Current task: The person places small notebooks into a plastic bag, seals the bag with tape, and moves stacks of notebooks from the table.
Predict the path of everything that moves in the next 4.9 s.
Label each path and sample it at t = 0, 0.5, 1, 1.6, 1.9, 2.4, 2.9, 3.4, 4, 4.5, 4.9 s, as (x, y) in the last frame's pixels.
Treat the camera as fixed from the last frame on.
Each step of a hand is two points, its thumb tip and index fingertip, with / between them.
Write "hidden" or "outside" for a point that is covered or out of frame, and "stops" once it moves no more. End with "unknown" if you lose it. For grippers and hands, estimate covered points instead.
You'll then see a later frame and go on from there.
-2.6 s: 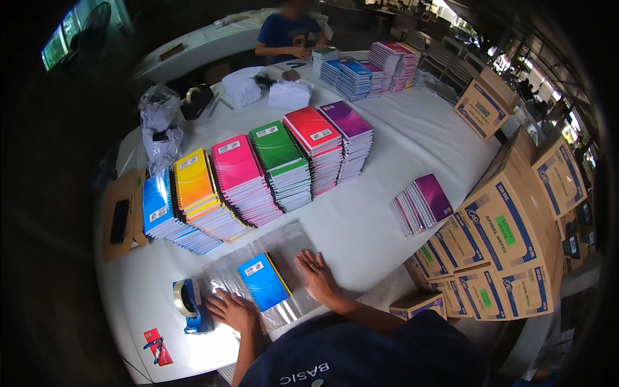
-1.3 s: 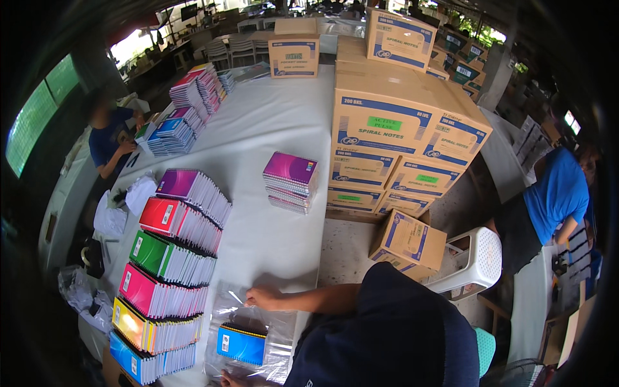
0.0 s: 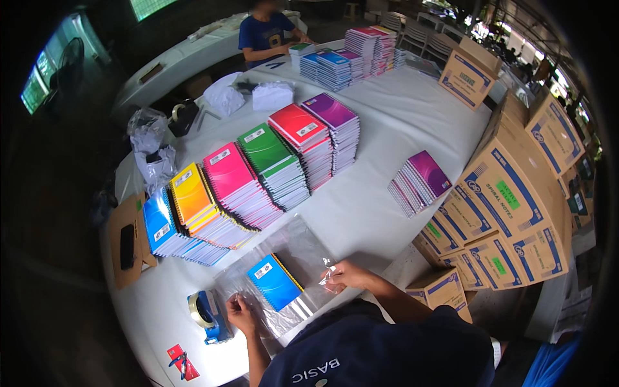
clear plastic wrapping bag: (290, 266) (287, 269) (288, 270) (288, 268) (286, 270) (286, 268) (284, 271) (285, 271) (285, 271) (281, 275) (279, 275)
left hand: (238, 296)/(238, 296) (241, 296)/(241, 295) (241, 296)/(240, 295) (241, 296)/(240, 294) (238, 298)/(237, 296) (237, 296)/(235, 294) (235, 295)/(234, 293) (238, 296)/(236, 294) (238, 296)/(236, 293) (237, 296)/(234, 294) (224, 297)/(223, 296)
right hand: (323, 278)/(320, 278) (322, 277)/(325, 279) (320, 270)/(326, 273) (327, 266)/(329, 264) (326, 272)/(325, 270) (308, 259)/(307, 256) (290, 258)/(303, 236) (312, 282)/(314, 269) (306, 260)/(312, 239) (300, 282)/(290, 268) (300, 268)/(295, 259)

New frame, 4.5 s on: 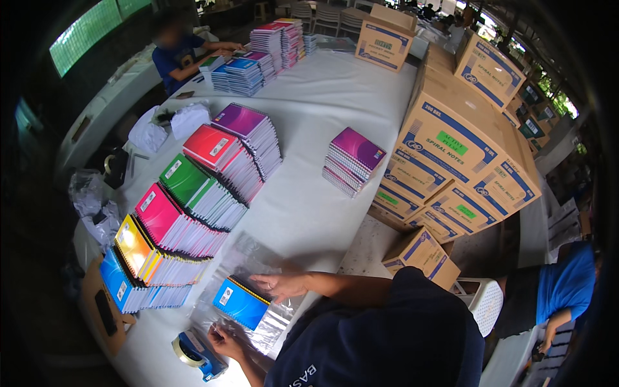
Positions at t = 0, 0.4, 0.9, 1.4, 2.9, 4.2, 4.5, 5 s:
bundle of small spiral notebooks with blue front cover: (242, 303) (242, 303) (242, 301) (239, 300) (237, 305) (243, 304) (241, 302) (225, 303)
clear plastic wrapping bag: (248, 293) (246, 295) (245, 302) (243, 302) (242, 304) (246, 308) (245, 303) (227, 302)
left hand: (216, 326)/(214, 325) (205, 332)/(204, 330) (238, 324)/(239, 329) (258, 304)/(247, 299) (282, 316)/(266, 309) (228, 310)/(235, 314) (231, 321)/(218, 328) (229, 315)/(206, 314)
right hand: (266, 295)/(253, 285) (260, 282)/(254, 274) (256, 292)/(260, 290) (249, 301)/(259, 299) (252, 306)/(259, 305) (253, 304)/(217, 294) (255, 307)/(216, 289) (230, 303)/(217, 274)

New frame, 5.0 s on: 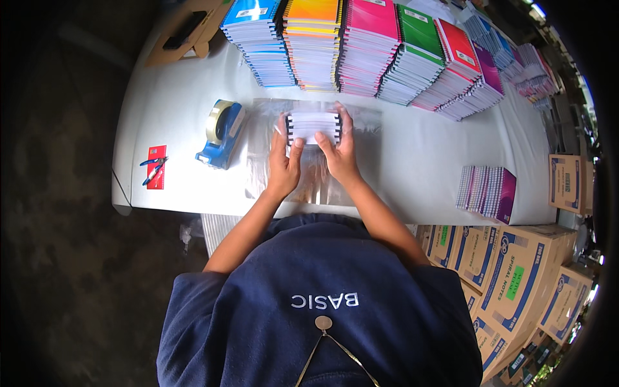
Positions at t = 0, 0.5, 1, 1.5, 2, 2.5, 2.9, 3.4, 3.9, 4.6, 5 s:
bundle of small spiral notebooks with blue front cover: (313, 129) (313, 119) (308, 119) (312, 123) (312, 125) (316, 122) (312, 123) (299, 125) (305, 126) (299, 126) (311, 124)
clear plastic wrapping bag: (313, 131) (313, 119) (308, 121) (312, 123) (312, 123) (316, 120) (312, 121) (299, 125) (305, 126) (299, 126) (311, 124)
left hand: (300, 140)/(282, 116) (326, 156)/(294, 111) (290, 123)/(243, 89) (315, 138)/(288, 105) (320, 146)/(309, 119) (337, 156)/(313, 117) (330, 168)/(286, 110) (296, 113)/(300, 108) (291, 143)/(297, 129) (213, 149)/(216, 158) (204, 171)/(216, 178)
right hand: (317, 135)/(336, 105) (298, 149)/(308, 120) (312, 129)/(352, 97) (310, 131)/(330, 100) (323, 112)/(327, 103) (325, 119)/(340, 99) (310, 156)/(313, 127) (297, 148)/(296, 132) (302, 138)/(309, 113) (302, 140)/(300, 123) (316, 139)/(317, 124)

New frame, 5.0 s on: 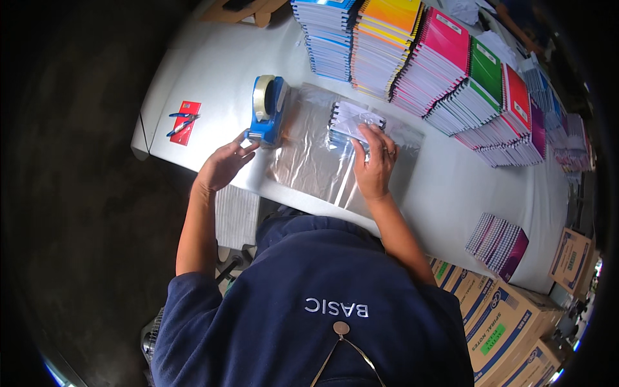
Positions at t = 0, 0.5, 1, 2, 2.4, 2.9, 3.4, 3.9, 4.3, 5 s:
bundle of small spiral notebooks with blue front cover: (354, 125) (353, 123) (343, 125) (340, 132) (336, 127) (337, 124) (337, 125) (342, 122) (336, 123) (336, 118)
clear plastic wrapping bag: (354, 125) (353, 123) (343, 125) (342, 126) (335, 125) (337, 119) (338, 122) (343, 121) (336, 123) (336, 118)
left hand: (233, 141)/(243, 151) (351, 129)/(349, 149) (344, 164)/(331, 168) (314, 117)/(301, 83) (332, 149)/(315, 106) (334, 125)/(325, 110) (327, 145)/(325, 126) (349, 153)/(316, 99) (331, 68)/(331, 73) (333, 133)/(348, 124)
right hand: (354, 141)/(360, 127) (355, 142)/(362, 127) (343, 137)/(351, 95) (373, 128)/(383, 103) (325, 155)/(362, 108) (337, 130)/(359, 111) (347, 116)/(355, 112) (325, 154)/(333, 129) (331, 148)/(334, 128) (344, 139)/(355, 116)

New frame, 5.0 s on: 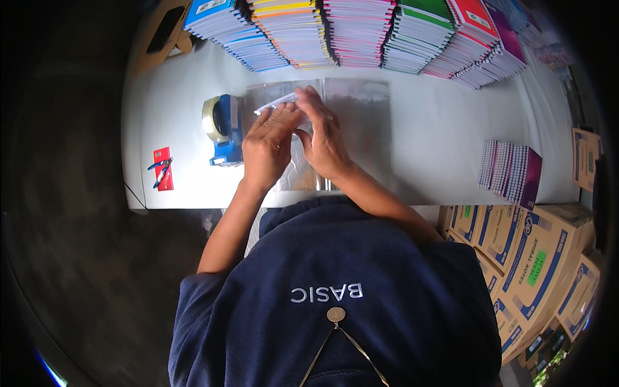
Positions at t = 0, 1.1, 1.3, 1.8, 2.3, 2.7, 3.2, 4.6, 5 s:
left hand: (288, 126)/(298, 111) (200, 160)/(211, 163) (199, 146)/(207, 145) (211, 137)/(212, 135) (213, 147)/(211, 142) (216, 173)/(218, 168) (220, 168)/(226, 170) (289, 130)/(285, 144) (247, 111)/(237, 103)
right hand: (303, 126)/(299, 101) (296, 129)/(289, 106) (296, 129)/(289, 106) (296, 129)/(290, 106) (296, 129)/(292, 107) (296, 129)/(292, 108) (296, 129)/(292, 107) (301, 129)/(285, 111) (287, 123)/(277, 90)

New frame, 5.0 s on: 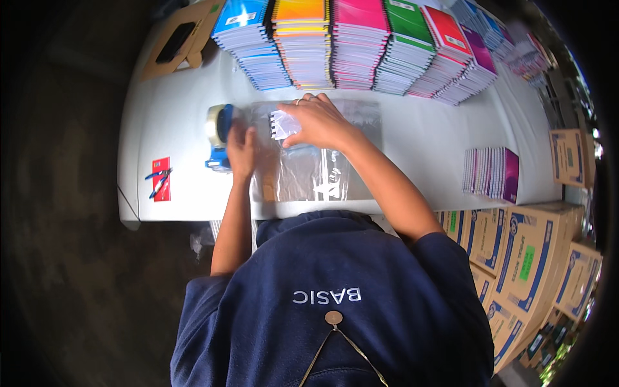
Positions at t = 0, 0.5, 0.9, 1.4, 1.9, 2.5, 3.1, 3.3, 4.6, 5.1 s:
bundle of small spiral notebooks with blue front cover: (295, 126) (464, 121) (516, 169) (519, 176) stops
clear plastic wrapping bag: (295, 126) (464, 121) (516, 169) (519, 176) stops
blue tape dispenser: (221, 136) (197, 135) stops
pair of purple spiral notebooks: (480, 51) (480, 51) (480, 51) (480, 51) (474, 45) (476, 45) (427, 67) (393, 114) (378, 153) (394, 127)
left hand: (251, 127)/(240, 120) (313, 159)/(303, 133) (321, 166)/(311, 138) (318, 169)/(308, 141) (321, 169)/(310, 142) (323, 168)/(311, 142) (371, 116)/(366, 100) (399, 115)/(396, 110) (303, 140)/(286, 119) (454, 56)/(459, 40)
right hand: (293, 136)/(285, 106) (474, 158)/(502, 136) (500, 187)/(521, 187) (515, 192)/(527, 198) (469, 65)/(470, 54) (466, 63)/(469, 48) (473, 112)/(472, 98) (426, 151)/(424, 137) (391, 151)/(378, 143) (409, 131)/(394, 120)

